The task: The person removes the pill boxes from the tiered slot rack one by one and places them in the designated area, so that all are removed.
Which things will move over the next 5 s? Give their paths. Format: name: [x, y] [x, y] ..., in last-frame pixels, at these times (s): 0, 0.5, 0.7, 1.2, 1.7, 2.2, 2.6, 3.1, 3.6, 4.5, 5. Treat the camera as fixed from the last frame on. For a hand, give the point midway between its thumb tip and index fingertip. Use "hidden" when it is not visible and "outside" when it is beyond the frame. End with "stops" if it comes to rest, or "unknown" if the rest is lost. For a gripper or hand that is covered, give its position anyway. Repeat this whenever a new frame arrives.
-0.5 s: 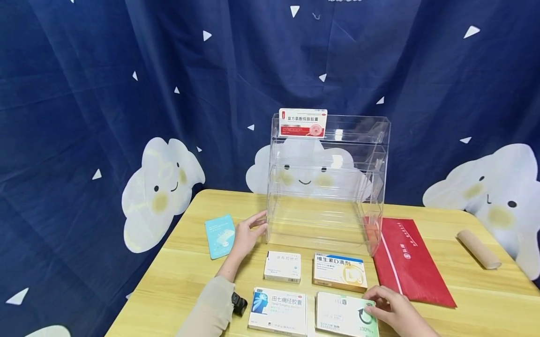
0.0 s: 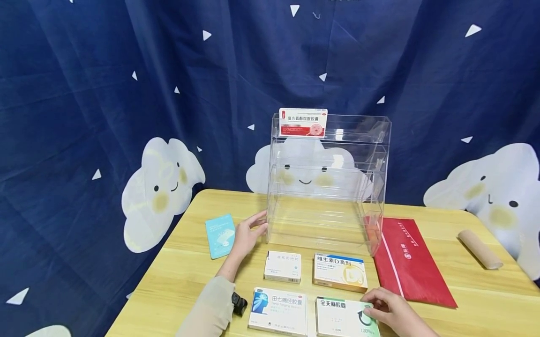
red and white pill box: [303, 124] [303, 124] [303, 124] [303, 124] [303, 124] [303, 124] [304, 124] [303, 125] [308, 115] [321, 138] [317, 192]
right hand: [362, 311] [367, 291] [364, 272] [344, 190] [336, 141] [330, 118] [322, 113] [319, 116] [328, 109] [346, 137] [346, 193]

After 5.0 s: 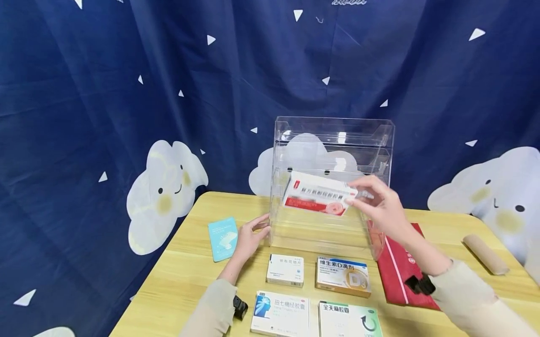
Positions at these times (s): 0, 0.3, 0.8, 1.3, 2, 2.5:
red and white pill box: [320, 195] [316, 241] [299, 319] outside outside hidden
right hand: [349, 196] [346, 241] [329, 314] outside outside outside

